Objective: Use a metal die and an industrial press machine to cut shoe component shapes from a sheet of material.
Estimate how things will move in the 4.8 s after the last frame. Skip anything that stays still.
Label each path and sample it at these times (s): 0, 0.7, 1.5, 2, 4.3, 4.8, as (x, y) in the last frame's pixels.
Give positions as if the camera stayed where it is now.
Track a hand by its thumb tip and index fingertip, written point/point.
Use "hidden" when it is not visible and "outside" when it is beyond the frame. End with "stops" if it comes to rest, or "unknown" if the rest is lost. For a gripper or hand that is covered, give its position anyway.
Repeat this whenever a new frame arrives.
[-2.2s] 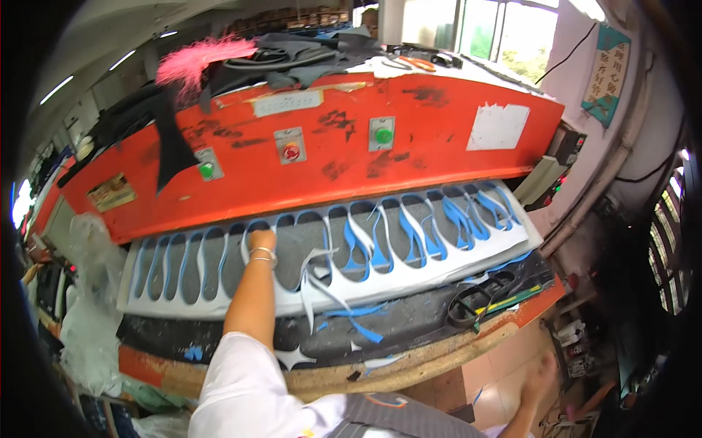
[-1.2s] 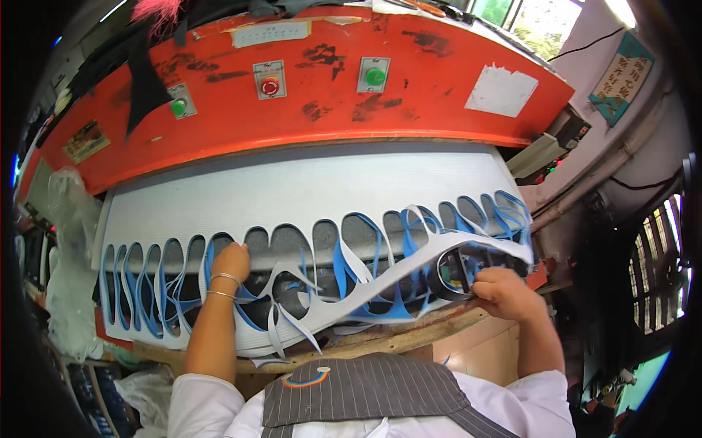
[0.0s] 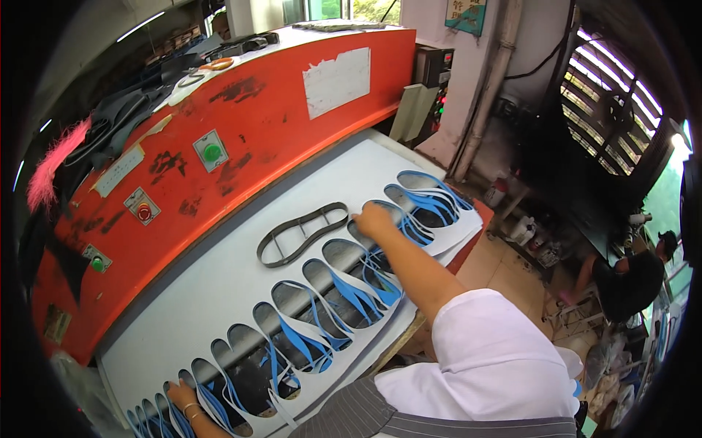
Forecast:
sole-shaped metal cutting die: (303, 233) (303, 233) (267, 320) (193, 409) outside (128, 430)
white and blue foam sheet: (291, 279) (286, 301) (269, 304) stops
white cloth: (181, 93) (181, 93) (181, 93) (180, 95) (147, 396) (126, 287)
left hand: (179, 378)/(170, 381) (190, 381)/(181, 383) (277, 352)/(231, 317) (254, 434)/(240, 413) outside (140, 436)/(129, 418)
right hand: (355, 214)/(370, 207) (383, 223)/(396, 218) (304, 305)/(277, 282) (193, 92)/(192, 83) (159, 398)/(176, 404) (159, 307)/(166, 311)

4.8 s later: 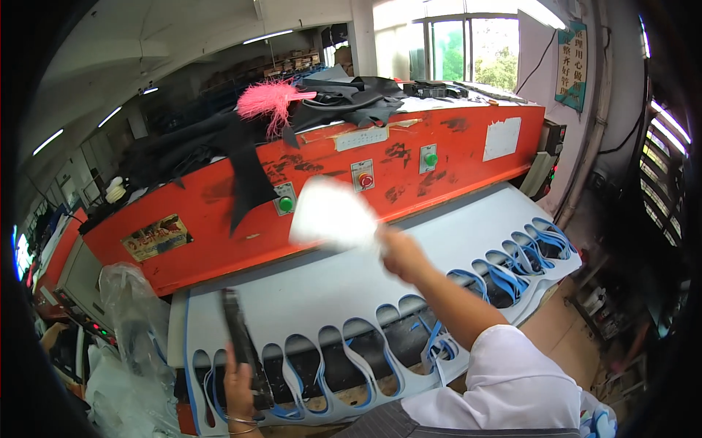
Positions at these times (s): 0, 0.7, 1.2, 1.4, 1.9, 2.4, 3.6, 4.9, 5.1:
sole-shaped metal cutting die: (244, 345) (336, 375) (310, 341) (261, 319) (215, 315) (212, 309) hidden (206, 316) (199, 314)
white and blue foam sheet: (378, 301) (378, 301) (378, 301) (378, 301) (378, 301) (282, 321) (266, 329) stops
grey cutting board: (362, 279) (362, 279) (362, 279) (362, 279) (362, 279) (351, 295) stops
left hand: (230, 363)/(220, 342) (240, 356)/(242, 349) (207, 356)/(205, 347) (208, 357)/(206, 348) (206, 360)/(203, 349) (208, 350)/(206, 341) (278, 318)/(276, 330) (213, 356)/(212, 354) (206, 353)/(204, 351)
right hand: (379, 234)/(377, 241) (354, 356)/(345, 345) (317, 331)/(323, 330) (266, 318)/(272, 318) (227, 356)/(223, 322) (214, 341)/(218, 314) (450, 114)/(462, 108) (220, 353)/(217, 350) (210, 351)/(207, 347)

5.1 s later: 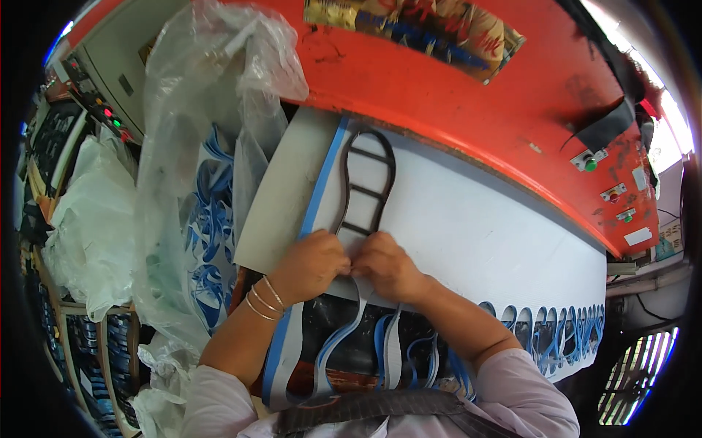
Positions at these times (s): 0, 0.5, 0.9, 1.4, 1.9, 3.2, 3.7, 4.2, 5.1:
sole-shaped metal cutting die: (365, 192) (364, 198) (391, 192) (421, 211) (399, 212) hidden hidden (417, 209) (412, 226)
white and blue foam sheet: (450, 257) (450, 257) (450, 257) (450, 257) (450, 257) (450, 257) (475, 221) (456, 255) (456, 255)
grey cutting board: (439, 230) (439, 230) (439, 230) (439, 230) (439, 230) (439, 230) (446, 187) (451, 219) (451, 219)
left hand: (345, 272)/(344, 268) (350, 270)/(344, 264) (372, 266)/(354, 228) (366, 199)/(381, 187) (358, 234)/(366, 215) (521, 250)/(501, 253) (480, 304)/(461, 308) (437, 296)/(433, 279) (410, 284)/(399, 275)
right hand: (357, 270)/(359, 264) (357, 201)/(340, 188) (386, 184)/(383, 181) (428, 185)/(438, 188) (385, 280)/(412, 238) (639, 253)/(640, 254) (578, 240)/(596, 228) (417, 262)/(418, 252) (411, 216)/(381, 195)

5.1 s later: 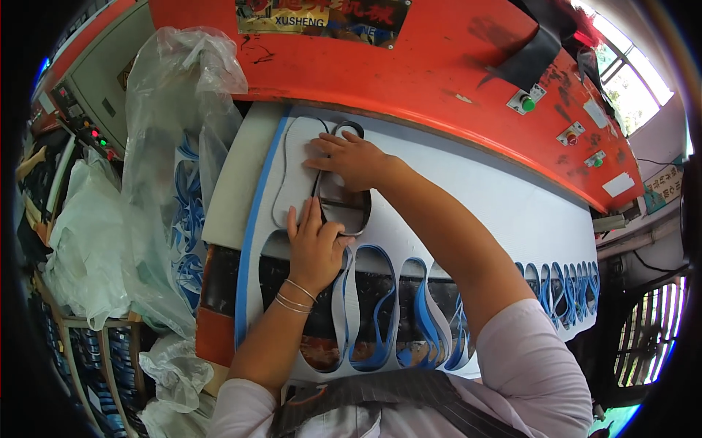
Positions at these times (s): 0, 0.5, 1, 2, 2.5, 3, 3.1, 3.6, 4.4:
sole-shaped metal cutting die: (344, 183) (403, 153) (395, 180) (381, 188) (381, 188) (381, 188) (381, 188) (381, 188) (388, 165)
white and blue foam sheet: (417, 235) (417, 235) (417, 235) (417, 235) (417, 235) (437, 215) (450, 220) (490, 205) (427, 229)
grey cutting board: (411, 197) (411, 197) (411, 197) (411, 197) (411, 197) (411, 197) (437, 190) (480, 173) (419, 197)
left hand: (350, 239)/(337, 230) (348, 230)/(333, 201) (356, 156)/(358, 136) (393, 159)/(388, 150) (558, 176)/(539, 179) (426, 299)/(407, 303) (413, 297)/(401, 300) (412, 265)/(399, 263) (371, 230)/(368, 225)
right hand: (346, 178)/(315, 162) (398, 114)/(396, 106) (407, 162)/(414, 159) (479, 212)/(516, 170) (609, 188)/(609, 197) (487, 335)/(484, 307) (457, 335)/(463, 306) (483, 249)/(487, 237) (389, 232)/(380, 226)

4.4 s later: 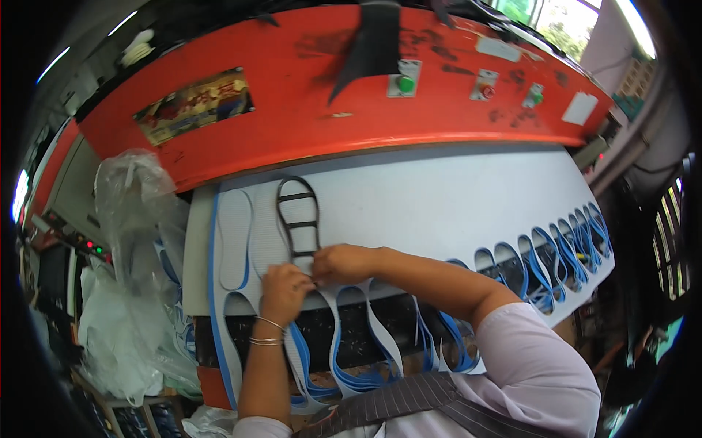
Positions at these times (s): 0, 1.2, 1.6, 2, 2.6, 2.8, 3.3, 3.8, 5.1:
sole-shaped metal cutting die: (299, 227) (356, 223) (337, 235) (354, 231) hidden hidden hidden (359, 211) (377, 217)
white and blue foam sheet: (395, 246) (395, 246) (389, 257) (429, 247) (469, 219) (469, 219) (440, 222) (406, 248) (406, 248)
grey cutting board: (384, 219) (384, 219) (376, 229) (415, 221) (464, 206) (464, 206) (415, 196) (390, 216) (390, 216)
left hand: (309, 288)/(304, 285) (322, 231)/(324, 213) (320, 267)/(318, 245) (318, 240)/(310, 218) (464, 123)/(447, 144) (436, 199)/(421, 218) (434, 275)/(405, 294) (399, 256)/(386, 260) (343, 209)/(340, 192)
right hand: (326, 285)/(316, 282) (347, 202)/(363, 190) (355, 293)/(357, 251) (393, 274)/(387, 207) (580, 107)/(588, 110) (535, 185)/(532, 170) (480, 284)/(482, 263) (442, 238)/(429, 215) (385, 203)/(390, 189)

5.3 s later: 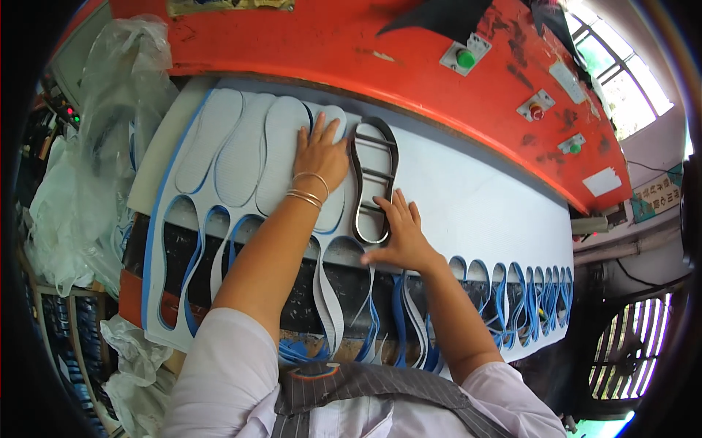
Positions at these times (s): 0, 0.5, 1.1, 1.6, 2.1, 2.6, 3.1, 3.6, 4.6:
sole-shaped metal cutting die: (373, 181) (375, 168) hidden hidden hidden (394, 184) (382, 167) (376, 168) (417, 175)
white and blue foam sheet: (378, 224) (394, 227) (456, 212) (456, 212) (430, 208) (388, 224) stops
grey cutting board: (373, 186) (395, 189) (475, 195) (475, 195) (425, 182) (382, 182) stops
left hand: (341, 151)/(343, 135) (344, 141)/(344, 129) (547, 127)/(525, 136) (453, 239)/(424, 251) (438, 294)/(414, 300) (391, 247)/(378, 231) (391, 229)/(373, 218) (392, 227)/(372, 209) (378, 177)/(386, 160)
right hand: (362, 257)/(381, 201) (360, 230)/(379, 187) (622, 176)/(621, 182) (525, 273)/(523, 250) (482, 314)/(492, 298) (431, 247)/(450, 237) (397, 224)/(394, 217) (375, 170)/(360, 161) (411, 239)/(429, 193)

